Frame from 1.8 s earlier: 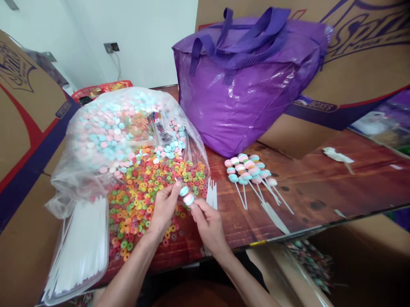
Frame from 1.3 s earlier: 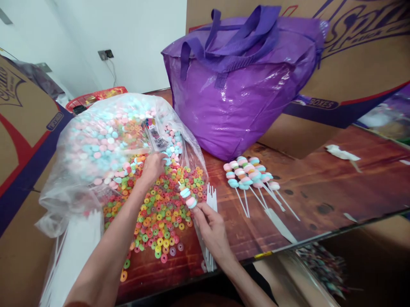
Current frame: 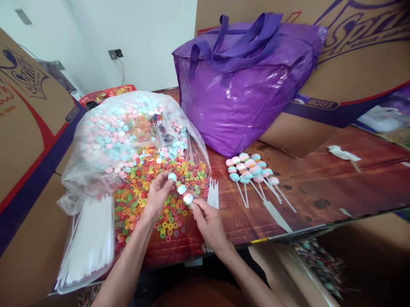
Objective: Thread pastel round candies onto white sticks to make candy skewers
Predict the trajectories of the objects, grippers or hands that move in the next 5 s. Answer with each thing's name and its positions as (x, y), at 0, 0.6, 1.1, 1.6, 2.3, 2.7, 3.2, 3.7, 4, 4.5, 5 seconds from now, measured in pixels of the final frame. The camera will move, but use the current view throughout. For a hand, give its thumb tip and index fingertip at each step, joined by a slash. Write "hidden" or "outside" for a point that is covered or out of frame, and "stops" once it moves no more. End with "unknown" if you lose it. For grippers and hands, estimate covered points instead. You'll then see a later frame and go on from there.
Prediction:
white stick with pastel candies: (185, 194) (183, 196) (184, 197) (187, 197) (190, 198) (227, 174) (231, 169) stops
pale blue round candy: (172, 177) (173, 179) (176, 182) (180, 184) (185, 187) (223, 164) stops
left hand: (175, 179)/(173, 174) (174, 181)/(173, 174) (174, 185)/(178, 178) (178, 186)/(181, 180) (183, 190)/(185, 184) (182, 190)/(184, 183) (182, 191)/(184, 185) (181, 183)/(186, 179) (177, 160)/(181, 156) (175, 154)/(177, 149) (182, 163)/(179, 162)
right hand: (192, 203)/(191, 211) (191, 205)/(188, 213) (191, 205)/(190, 214) (191, 206)/(192, 215) (195, 204)/(197, 217) (233, 185)/(228, 191) (242, 179)/(237, 180) (216, 208)/(217, 207) (219, 207)/(216, 206) (219, 203)/(214, 198) (217, 197)/(213, 191)

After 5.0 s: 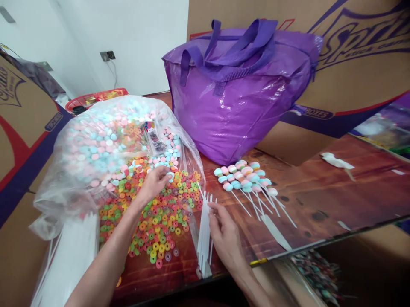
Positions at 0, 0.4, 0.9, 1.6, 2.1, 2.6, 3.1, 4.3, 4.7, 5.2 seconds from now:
white skewer stick: (211, 218) (194, 205) (186, 211) (182, 211) (182, 207) (192, 204) (188, 203) (182, 209) (192, 200) (193, 203)
pale blue round candy: (170, 176) (169, 180) (169, 187) (167, 192) (173, 199) (187, 196) (182, 195) (176, 205) (190, 196) (191, 198)
orange candy ring: hidden hidden hidden hidden hidden hidden (173, 184) (171, 200) hidden hidden
left hand: (174, 176)/(171, 174) (169, 181)/(171, 182) (170, 190)/(171, 184) (170, 196)/(169, 187) (173, 202)/(176, 194) (172, 183)/(177, 184) (174, 183)/(172, 182) (174, 199)/(172, 197) (180, 175)/(181, 179) (184, 158)/(181, 151)
right hand: (211, 214)/(207, 206) (202, 215)/(195, 210) (193, 218)/(187, 221) (186, 215)/(177, 209) (182, 211)/(173, 203) (195, 205)/(188, 203) (191, 207)/(183, 204) (187, 214)/(178, 215) (195, 201)/(194, 214) (195, 204)/(194, 214)

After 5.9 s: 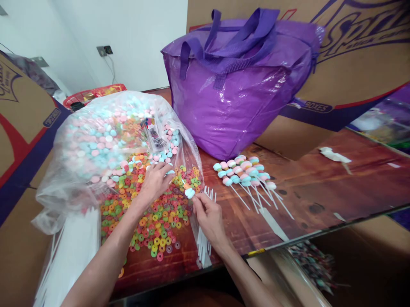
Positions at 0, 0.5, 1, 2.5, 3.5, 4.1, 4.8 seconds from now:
white skewer stick: (193, 198) (191, 198) (190, 200) (176, 213) (204, 198) (203, 202) (203, 202)
pale blue round candy: (190, 193) (188, 194) (186, 196) (173, 209) (203, 195) (201, 199) (202, 199)
pinkish white round candy: hidden hidden hidden (162, 192) (199, 186) (197, 190) (196, 190)
orange candy ring: hidden hidden hidden (170, 202) (201, 191) (199, 194) (199, 194)
left hand: (173, 174)/(174, 173) (157, 178)/(159, 174) (164, 191)/(169, 183) (164, 195)/(163, 188) (179, 185)/(187, 182) (185, 182)/(187, 185) (184, 187)/(187, 188)
right hand: (194, 198)/(194, 208) (192, 199)/(193, 209) (191, 200)/(191, 211) (178, 214)/(178, 224) (206, 201)/(206, 213) (205, 204)/(206, 216) (206, 205)/(205, 216)

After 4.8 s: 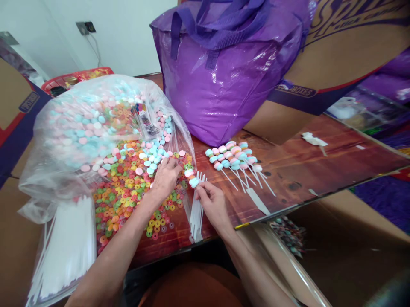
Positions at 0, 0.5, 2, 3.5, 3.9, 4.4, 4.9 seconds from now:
white skewer stick: (195, 184) (188, 185) (184, 193) (193, 186) (190, 189) (188, 191) (187, 190)
pale blue round candy: (194, 182) (186, 182) (182, 191) (192, 184) (189, 187) (186, 189) (185, 188)
pinkish white round candy: (189, 173) (180, 174) (172, 184) (186, 177) (183, 178) (180, 181) (179, 181)
orange candy ring: (192, 177) (184, 178) (177, 188) (189, 180) (187, 183) (183, 185) (182, 184)
left hand: (177, 172)/(180, 173) (174, 168)/(171, 168) (170, 180)/(167, 179) (174, 170)/(177, 171) (170, 171)/(172, 174) (165, 166)/(166, 162) (169, 171)/(171, 167)
right hand: (198, 187)/(197, 197) (192, 188)/(187, 190) (191, 195)/(189, 205) (195, 189)/(196, 201) (193, 191)/(193, 200) (190, 193)/(190, 203) (189, 193)/(188, 201)

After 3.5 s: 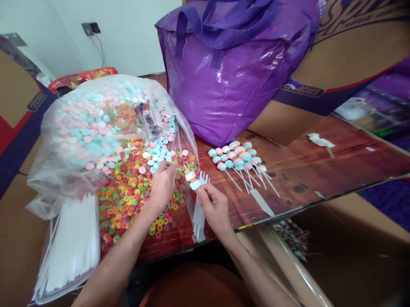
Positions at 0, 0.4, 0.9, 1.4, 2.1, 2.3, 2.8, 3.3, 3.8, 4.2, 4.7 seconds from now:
white skewer stick: (197, 186) (194, 188) (191, 190) (190, 190) (188, 191) (187, 192) (185, 191) (182, 190) (190, 188) (240, 190) (231, 163)
pale blue round candy: (195, 184) (193, 186) (189, 189) (189, 188) (187, 189) (185, 190) (183, 190) (180, 189) (189, 186) (239, 189) (229, 161)
pinkish white round candy: (190, 177) (187, 178) (184, 180) (183, 180) (179, 181) (178, 183) (178, 181) (176, 181) (183, 180) (232, 182) (226, 154)
pink round candy: hidden hidden hidden (172, 168) (171, 171) (169, 171) (172, 172) (172, 174) (177, 174) (227, 175) (222, 147)
orange candy ring: (193, 180) (190, 182) (186, 185) (186, 184) (183, 186) (182, 187) (180, 186) (178, 185) (186, 183) (235, 186) hidden
left hand: (177, 170)/(181, 171) (173, 170)/(175, 174) (169, 165)/(170, 161) (173, 170)/(175, 166) (173, 171)/(173, 167) (172, 170)/(172, 166) (174, 171)/(173, 168) (172, 176)/(175, 169) (174, 177)/(176, 167) (150, 173)/(150, 168) (151, 176)/(152, 170)
right hand: (199, 189)/(200, 201) (197, 191)/(196, 200) (193, 192)/(194, 203) (193, 193)/(192, 201) (191, 193)/(190, 201) (190, 194)/(188, 202) (188, 193)/(187, 202) (184, 193)/(183, 202) (194, 189)/(193, 198) (245, 194)/(241, 197) (235, 171)/(229, 165)

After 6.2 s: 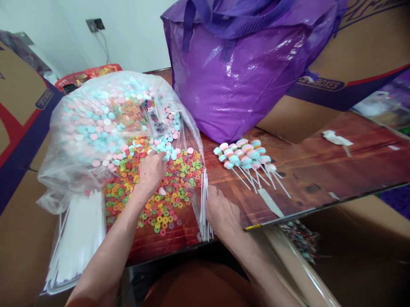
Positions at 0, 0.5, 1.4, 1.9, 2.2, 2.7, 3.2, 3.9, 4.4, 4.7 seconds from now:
white skewer stick: hidden (213, 198) (194, 192) (184, 195) (182, 196) (178, 193) (176, 195) (191, 191) (191, 196) (185, 198)
pale blue round candy: hidden hidden hidden hidden (161, 167) (164, 171) (163, 178) (187, 185) (186, 191) (180, 193)
left hand: (162, 161)/(166, 157) (154, 161)/(158, 160) (159, 171)/(165, 163) (159, 167)/(164, 161) (160, 170)/(166, 165) (164, 172)/(165, 165) (161, 181)/(162, 174) (172, 188)/(180, 179) (173, 186)/(177, 185) (169, 183)/(171, 182)
right hand: (212, 199)/(209, 198) (214, 194)/(209, 191) (197, 196)/(193, 195) (186, 201)/(185, 202) (184, 201)/(183, 202) (180, 196)/(175, 194) (177, 197)/(169, 196) (190, 193)/(191, 203) (190, 198)/(192, 209) (185, 200)/(187, 211)

